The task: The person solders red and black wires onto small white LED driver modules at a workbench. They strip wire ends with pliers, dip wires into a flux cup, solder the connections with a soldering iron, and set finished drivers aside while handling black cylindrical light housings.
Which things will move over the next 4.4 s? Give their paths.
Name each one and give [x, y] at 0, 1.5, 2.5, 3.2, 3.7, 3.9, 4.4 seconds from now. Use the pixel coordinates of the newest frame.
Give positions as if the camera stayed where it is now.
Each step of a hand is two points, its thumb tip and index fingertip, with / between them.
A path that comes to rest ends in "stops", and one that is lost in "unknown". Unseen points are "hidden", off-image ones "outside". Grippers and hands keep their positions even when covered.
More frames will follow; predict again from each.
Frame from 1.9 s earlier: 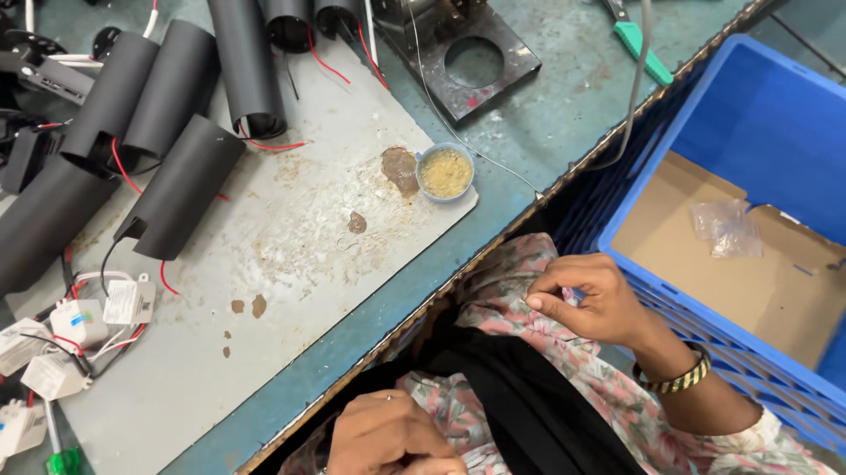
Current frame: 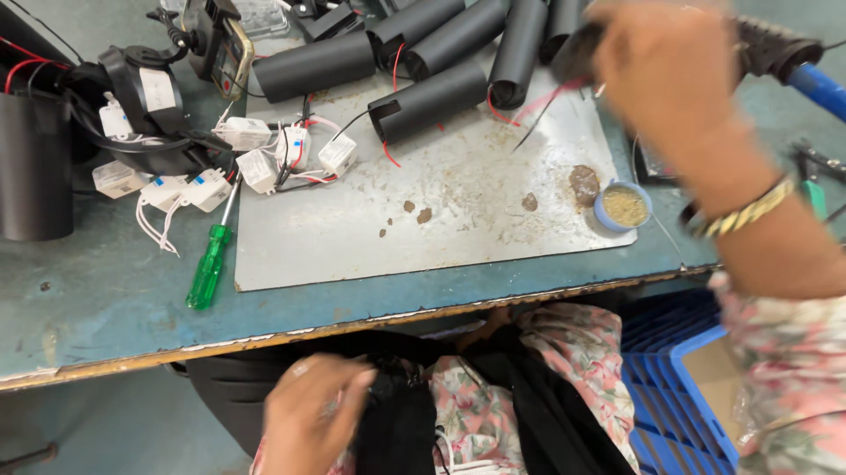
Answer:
black cylindrical light housing: [579, 55] [505, 140] stops
white LED driver module with wires: [256, 172] [256, 172] [277, 144] [268, 179] [257, 178] [257, 173] [282, 261]
left hand: [361, 380]/[358, 374] [453, 332]/[435, 339] [313, 128]/[297, 127] [247, 172]/[246, 150] [251, 174]/[240, 172] [234, 175]/[239, 172] [268, 271]/[277, 236]
right hand: [606, 39]/[599, 19] [501, 201]/[487, 179] [606, 258]/[610, 246] [592, 261]/[598, 244] [579, 260]/[585, 244] [575, 259]/[579, 249] [566, 281]/[566, 263]

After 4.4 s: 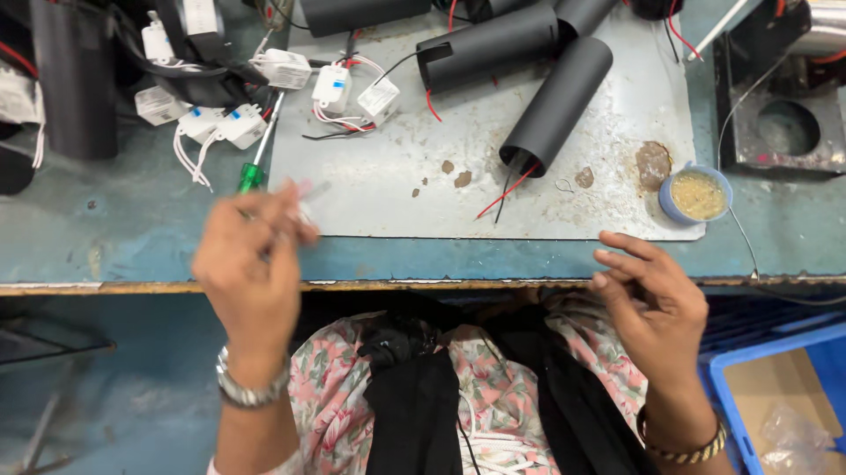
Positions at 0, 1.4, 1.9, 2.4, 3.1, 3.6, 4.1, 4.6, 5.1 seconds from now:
white LED driver module with wires: [296, 214] [435, 284] [441, 293] [471, 279] [457, 301] [458, 313] stops
green-handled wire stripping pliers: hidden hidden outside outside [554, 359] [512, 345] [507, 339] stops
left hand: [282, 222]/[293, 187] [437, 292]/[440, 279] [423, 300]/[428, 294] [462, 283]/[461, 281] [475, 303]/[472, 297] [486, 308]/[482, 298] stops
right hand: [599, 275]/[603, 256] [478, 285]/[464, 268] [615, 283]/[604, 257] outside [555, 395]/[541, 317] [509, 385]/[489, 305] [501, 376]/[486, 302] [502, 374]/[485, 301] [503, 369]/[482, 307]

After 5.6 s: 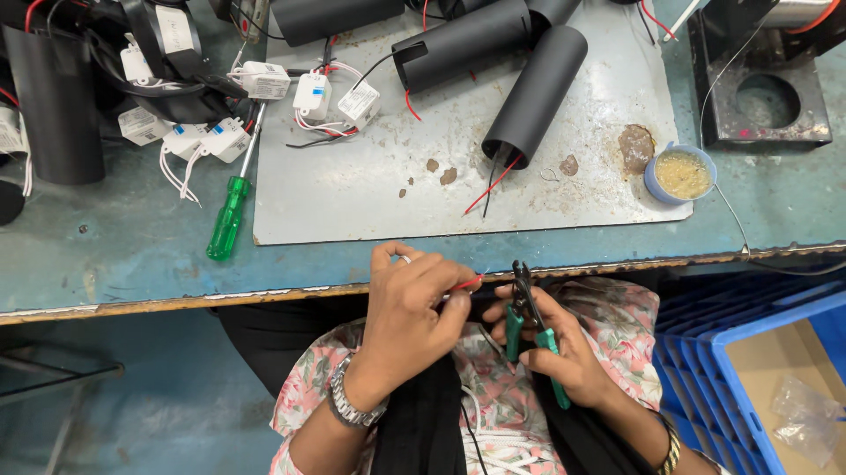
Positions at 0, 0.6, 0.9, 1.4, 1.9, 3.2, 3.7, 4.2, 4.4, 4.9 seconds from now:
white LED driver module with wires: [463, 285] [450, 298] [452, 299] [450, 299] [450, 298] [352, 171] [390, 205] [411, 196] [411, 201] [420, 208]
green-handled wire stripping pliers: [529, 321] [511, 328] [507, 328] [507, 327] [507, 325] hidden hidden hidden hidden hidden
left hand: [466, 290]/[469, 282] [474, 295]/[477, 284] [475, 297]/[476, 288] [473, 297]/[472, 291] [474, 295]/[473, 288] [355, 175]/[360, 162] [423, 252]/[421, 245] [434, 253]/[427, 228] [435, 245]/[430, 231] [451, 254]/[449, 249]
right hand: [527, 360]/[500, 293] [515, 370]/[489, 294] [517, 368]/[488, 293] [514, 365]/[483, 298] [511, 360]/[482, 297] outside unknown

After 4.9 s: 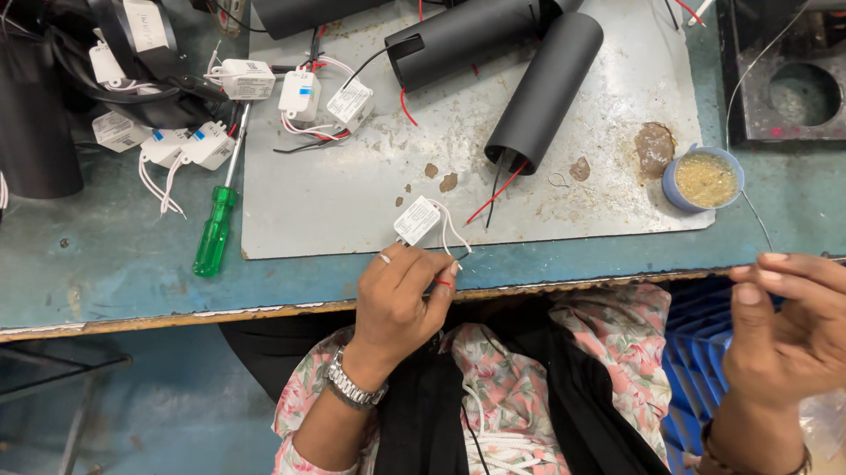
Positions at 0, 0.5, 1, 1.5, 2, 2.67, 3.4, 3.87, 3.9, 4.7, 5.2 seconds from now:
white LED driver module with wires: [416, 220] [435, 225] [448, 223] [451, 222] [447, 223] [385, 247] [392, 245] [381, 237] [382, 237] [380, 240] [379, 244]
left hand: [450, 269]/[447, 264] [468, 274]/[465, 270] [468, 285]/[475, 276] [474, 283]/[473, 278] [468, 278]/[464, 277] [434, 277]/[429, 274] [449, 271]/[441, 276] [443, 267]/[432, 275] [443, 267]/[432, 275] [441, 278]/[430, 286] [446, 277]/[434, 290]
right hand: [744, 284]/[761, 288] [598, 283]/[609, 260] [506, 281]/[500, 247] [507, 274]/[503, 245] [530, 250]/[520, 218] [615, 249]/[614, 230] [790, 260]/[828, 249] outside outside outside [800, 267]/[792, 270]

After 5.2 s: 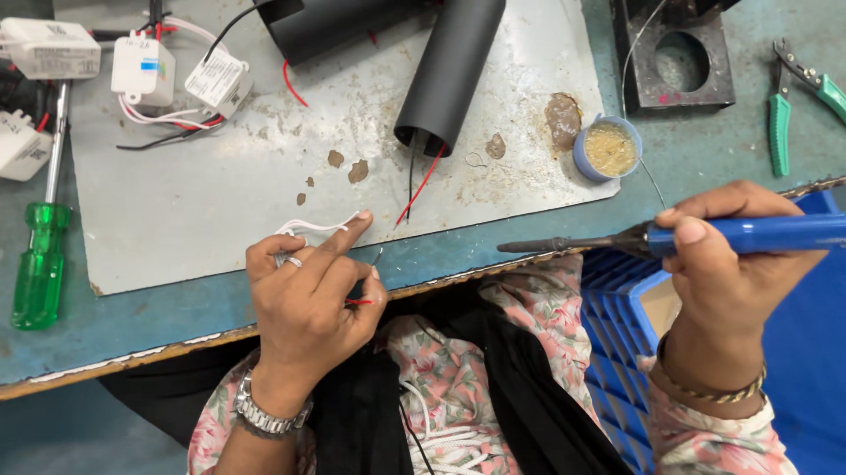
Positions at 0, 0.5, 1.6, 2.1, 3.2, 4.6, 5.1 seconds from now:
white LED driver module with wires: [286, 243] [288, 244] [292, 241] [292, 239] [313, 219] [324, 207] [322, 214]
blue soldering iron: [701, 237] [678, 224] [687, 144] [681, 141] [579, 201] [484, 190] [720, 197]
left hand: [370, 270]/[358, 287] [374, 270]/[359, 290] [375, 268]/[369, 271] [376, 267]/[368, 270] [386, 255]/[373, 256] [394, 252]/[399, 220] [394, 246]/[397, 222]
right hand: [694, 218]/[685, 222] [661, 199]/[662, 205] [660, 117]/[652, 128] [653, 115]/[645, 126] [551, 228]/[560, 191] [465, 210]/[459, 181] [683, 208]/[712, 181]

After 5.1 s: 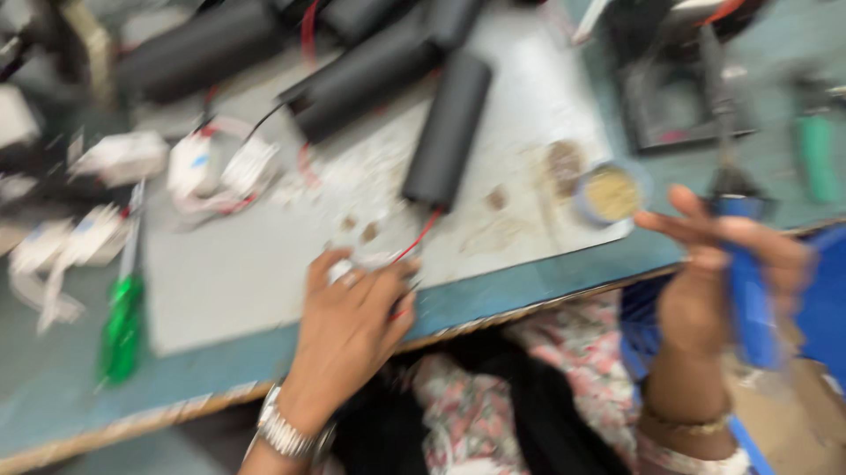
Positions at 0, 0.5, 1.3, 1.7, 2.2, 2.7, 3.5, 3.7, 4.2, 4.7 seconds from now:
white LED driver module with wires: [341, 272] [341, 274] [359, 265] [358, 263] [355, 267] [348, 269] [351, 269] stops
blue soldering iron: [740, 237] [654, 203] [508, 250] [508, 248] [711, 205] [726, 218] [604, 262] [589, 258] [577, 258] [599, 254]
small blue flux cup: [611, 193] [582, 212] [455, 273] [454, 271] [624, 195] [637, 184] stops
left hand: [409, 297]/[410, 275] [411, 298]/[407, 288] [422, 284]/[416, 278] [420, 284]/[416, 276] [424, 299]/[416, 278] [413, 297]/[397, 301] [420, 301]/[402, 300] [423, 303]/[406, 297] stops
right hand: [699, 250]/[730, 221] [550, 242]/[629, 198] [465, 295]/[480, 269] [464, 294]/[483, 263] [599, 224]/[693, 188] [699, 237]/[717, 194] [584, 251]/[580, 242] [561, 244]/[558, 241] [544, 249]/[541, 236] [571, 245]/[566, 232]

